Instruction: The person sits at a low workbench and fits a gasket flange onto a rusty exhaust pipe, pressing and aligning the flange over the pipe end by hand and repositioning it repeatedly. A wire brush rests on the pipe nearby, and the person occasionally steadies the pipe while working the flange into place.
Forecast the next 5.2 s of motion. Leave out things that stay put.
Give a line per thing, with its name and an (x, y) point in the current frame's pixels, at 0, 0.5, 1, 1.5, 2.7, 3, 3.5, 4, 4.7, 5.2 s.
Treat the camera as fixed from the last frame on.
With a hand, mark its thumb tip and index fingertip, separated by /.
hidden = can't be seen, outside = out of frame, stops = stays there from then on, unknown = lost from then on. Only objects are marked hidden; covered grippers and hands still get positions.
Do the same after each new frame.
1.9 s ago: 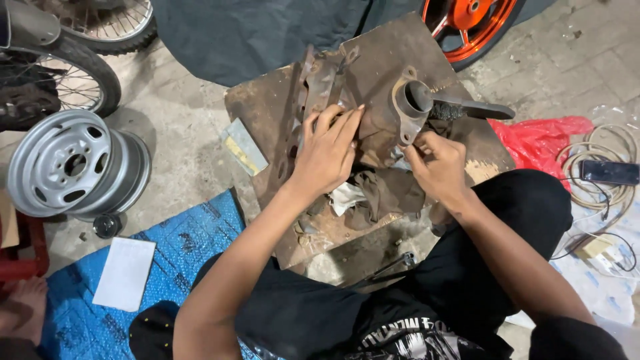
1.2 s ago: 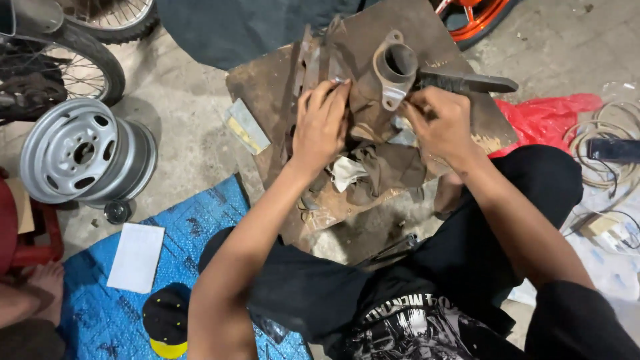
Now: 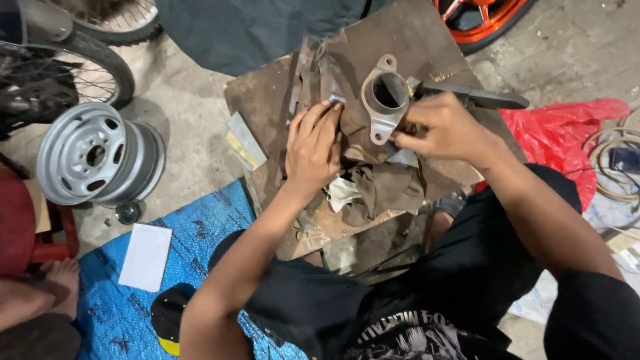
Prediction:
left hand: (341, 131)/(341, 101) (340, 124)/(341, 97) (342, 130)/(343, 105) (343, 132)/(342, 107) (342, 131)/(344, 106) (341, 131)/(342, 105) (338, 136)/(331, 132) (340, 133)/(343, 132) (336, 137)/(338, 137) (336, 136)/(337, 136)
right hand: (390, 132)/(406, 133) (388, 135)/(409, 137) (381, 143)/(399, 128) (380, 138)/(402, 121) (384, 134)/(406, 130) (394, 132)/(413, 129) (389, 136)/(407, 135) (389, 133)/(408, 135) (392, 134)/(421, 139) (389, 136)/(410, 137)

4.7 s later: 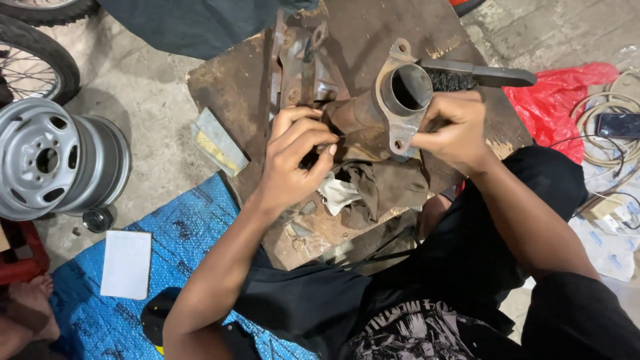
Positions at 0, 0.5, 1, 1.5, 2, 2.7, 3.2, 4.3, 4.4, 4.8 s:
small metal bolt: hidden hidden hidden hidden (395, 152) (375, 168) (376, 181) (380, 177) stops
left hand: (334, 141)/(336, 142) (334, 141)/(336, 142) (332, 141)/(335, 140) (340, 147)/(340, 137) (367, 192)/(336, 188) (374, 177)/(368, 173) (367, 183)/(369, 176) (369, 179)/(367, 182) (371, 179)/(366, 177) (366, 178)/(372, 184)
right hand: (394, 128)/(426, 132) (391, 131)/(413, 131) (395, 130)/(417, 126) (397, 131)/(416, 132) (400, 153)/(407, 156) (381, 166)/(386, 166) (376, 179)/(388, 176) (386, 175)/(390, 176) stops

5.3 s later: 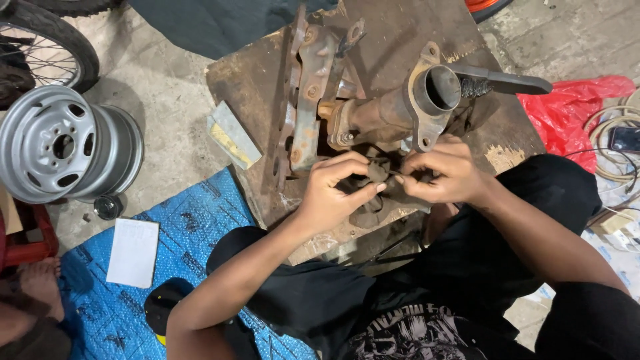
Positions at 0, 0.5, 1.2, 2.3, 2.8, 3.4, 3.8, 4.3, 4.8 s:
small metal bolt: (393, 174) (390, 179) (403, 154) (402, 157) hidden hidden hidden hidden hidden
left hand: (386, 182)/(372, 180) (379, 184)/(384, 175) (371, 178)/(373, 175) (356, 150)/(361, 132) (356, 128)/(357, 113) (342, 132)/(308, 76) (344, 135)/(311, 75) (344, 138)/(312, 77) (348, 136)/(317, 76)
right hand: (401, 173)/(411, 177) (395, 176)/(402, 179) (408, 140)/(429, 136) (409, 139)/(426, 146) (421, 130)/(427, 141) (414, 142)/(440, 121) (402, 144)/(427, 106) (397, 141)/(408, 107) (394, 147)/(405, 119)

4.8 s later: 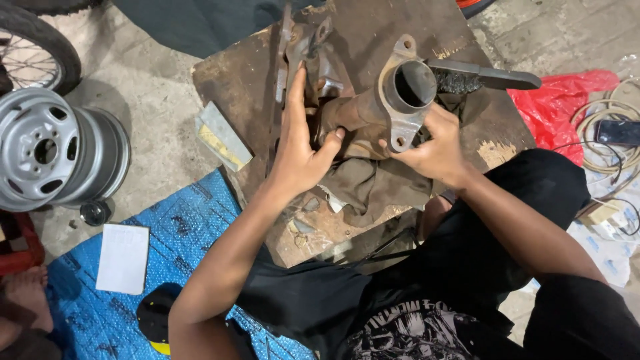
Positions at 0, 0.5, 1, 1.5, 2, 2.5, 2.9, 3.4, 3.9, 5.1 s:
right hand: (384, 142)/(394, 113) (388, 138)/(411, 93) (390, 135)/(418, 94) (382, 143)/(402, 92) (383, 141)/(404, 89) (393, 134)/(402, 108) (389, 142)/(404, 101) (398, 136)/(404, 107) (394, 134)/(399, 105) (390, 133)/(408, 126)

